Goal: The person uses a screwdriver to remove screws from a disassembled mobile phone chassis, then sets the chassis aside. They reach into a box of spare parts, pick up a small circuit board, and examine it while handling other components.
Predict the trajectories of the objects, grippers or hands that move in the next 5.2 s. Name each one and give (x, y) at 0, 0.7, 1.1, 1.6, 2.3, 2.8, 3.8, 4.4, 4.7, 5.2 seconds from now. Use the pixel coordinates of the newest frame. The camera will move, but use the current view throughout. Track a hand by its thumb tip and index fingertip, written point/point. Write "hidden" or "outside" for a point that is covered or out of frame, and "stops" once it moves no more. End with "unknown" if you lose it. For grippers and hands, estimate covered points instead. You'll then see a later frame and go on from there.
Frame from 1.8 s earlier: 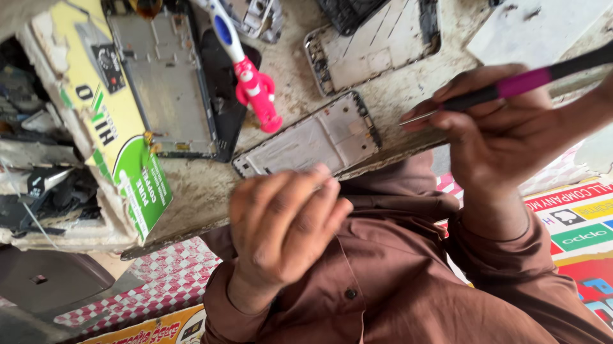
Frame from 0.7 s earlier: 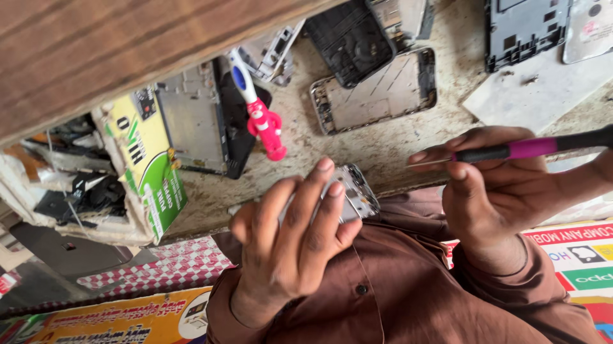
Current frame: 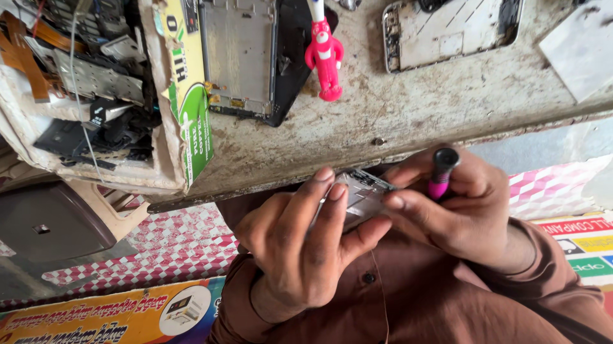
silver phone chassis: (352, 199) (361, 262) (366, 254) (357, 248) (357, 237) (370, 214) (325, 121) (323, 119) (328, 121) (328, 118)
pink and black screwdriver: (440, 182) (420, 198) (438, 197) (515, 200) (466, 245) (504, 240) (542, 180) (450, 157) (444, 150) (440, 142)
left hand: (378, 214)/(338, 181) (350, 271)/(343, 237) (330, 251)/(325, 227) (325, 251)/(321, 225) (331, 246)/(327, 218) (339, 210)/(345, 180) (372, 112)/(405, 76) (381, 155)/(377, 115) (386, 158)/(374, 116) (378, 144)/(373, 116)
right hand: (392, 197)/(404, 164) (389, 224)/(380, 210) (407, 215)/(391, 203) (525, 174)/(483, 170) (473, 296)/(457, 242) (538, 294)/(504, 236) (548, 211)/(533, 178) (465, 162)/(457, 156) (459, 156)/(449, 148) (454, 150)/(445, 140)

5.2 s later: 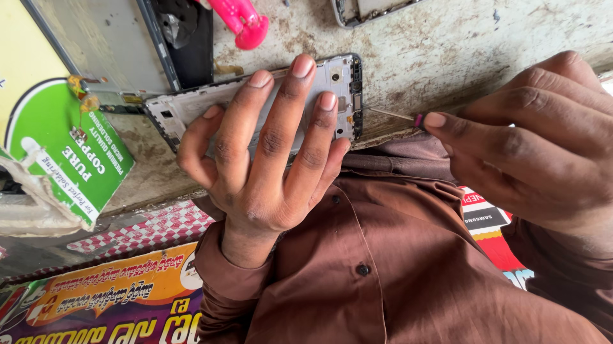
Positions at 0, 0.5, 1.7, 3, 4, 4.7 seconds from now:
silver phone chassis: (257, 111) (259, 109) (261, 119) (269, 151) (289, 120) (275, 107)
pink and black screwdriver: (426, 122) (427, 122) (399, 125) outside outside (503, 20)
left hand: (338, 136)/(327, 95) (327, 143)/(331, 99) (320, 147)/(340, 110) (320, 162)/(343, 141) (327, 138)/(346, 102) (320, 130)/(328, 94)
right hand: (447, 130)/(432, 123) (436, 135)/(436, 122) (427, 153)/(444, 140) (597, 240)/(583, 234) (547, 65)/(571, 11) (433, 68)/(439, 72)

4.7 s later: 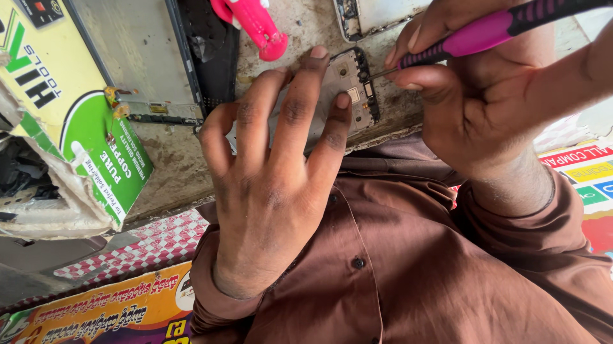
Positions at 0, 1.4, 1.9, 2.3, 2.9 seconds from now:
silver phone chassis: (292, 110) (284, 118) (284, 119) (281, 118) (286, 123)
pink and black screwdriver: (479, 34) (358, 41) (362, 55) (427, 54) (536, 70)
left hand: (332, 128)/(338, 97) (319, 135)/(309, 136) (321, 136)/(311, 138) (318, 140)/(310, 142) (346, 165)/(328, 128)
right hand: (422, 76)/(428, 80) (378, 39)/(386, 44) (372, 40)/(382, 50) (405, 86)/(519, 18) (478, 112)/outside

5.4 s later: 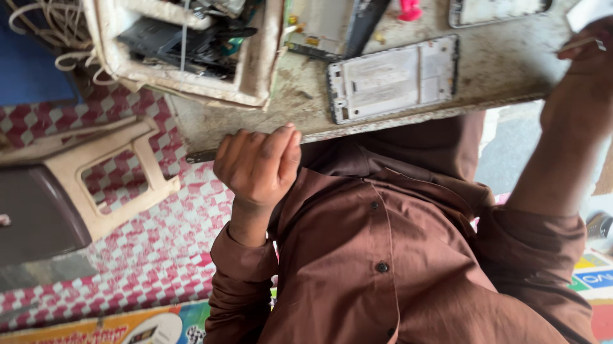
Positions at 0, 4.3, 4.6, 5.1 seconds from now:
pink and black screwdriver: (589, 42) (570, 58) (597, 41) outside
left hand: (297, 129)/(289, 123) (455, 298)/(450, 284) (418, 206)/(404, 199) (368, 93)/(333, 53)
right hand: outside/(603, 7) (605, 21)/(569, 30) outside/(606, 25) outside

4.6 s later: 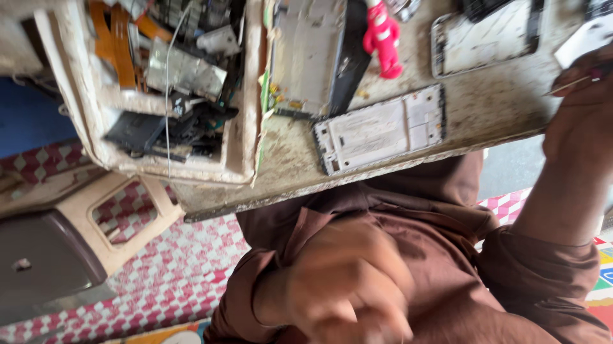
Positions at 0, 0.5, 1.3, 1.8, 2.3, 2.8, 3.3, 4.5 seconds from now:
pink and black screwdriver: (589, 78) outside outside (587, 101) (604, 89) (611, 73) outside outside
left hand: (406, 294)/(392, 286) (354, 160)/(314, 129) (357, 168)/(316, 133) (361, 167)/(318, 132) (361, 160)/(324, 125) (359, 156)/(330, 125) (361, 159)/(348, 109) unknown
right hand: outside/(597, 63) outside outside/(581, 86) (545, 108)/outside (525, 96)/outside (515, 90)/outside (569, 78)/outside outside

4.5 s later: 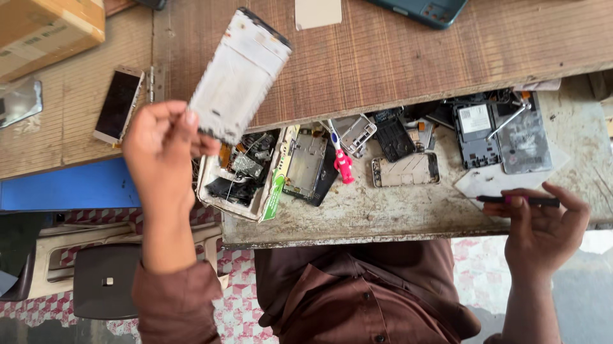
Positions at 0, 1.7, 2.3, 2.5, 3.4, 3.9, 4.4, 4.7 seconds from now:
silver phone chassis: (239, 76) (257, 64) stops
pink and black screwdriver: (517, 201) (524, 203) (518, 200) (522, 199) (457, 198) stops
white foam box of spare parts: (244, 170) (244, 170) (244, 170) (244, 170) (238, 185) (237, 187) (241, 182) (241, 182)
dark patterned circuit board: hidden hidden hidden hidden (237, 166) (241, 168) (264, 166) (265, 226)
left hand: (190, 112)/(185, 109) (187, 55)/(180, 59) (160, 112)/(151, 99) (190, 177)/(175, 162) (237, 242)/(223, 232) (224, 220)/(217, 209) (198, 225)/(187, 216) (222, 222)/(211, 208)
right hand: (522, 199)/(545, 192) (518, 203)/(538, 193) (518, 201)/(507, 195) (514, 198)/(506, 189) (400, 192)/(404, 189) (247, 177)/(242, 154) (261, 168)/(259, 160) (272, 225)/(272, 217)

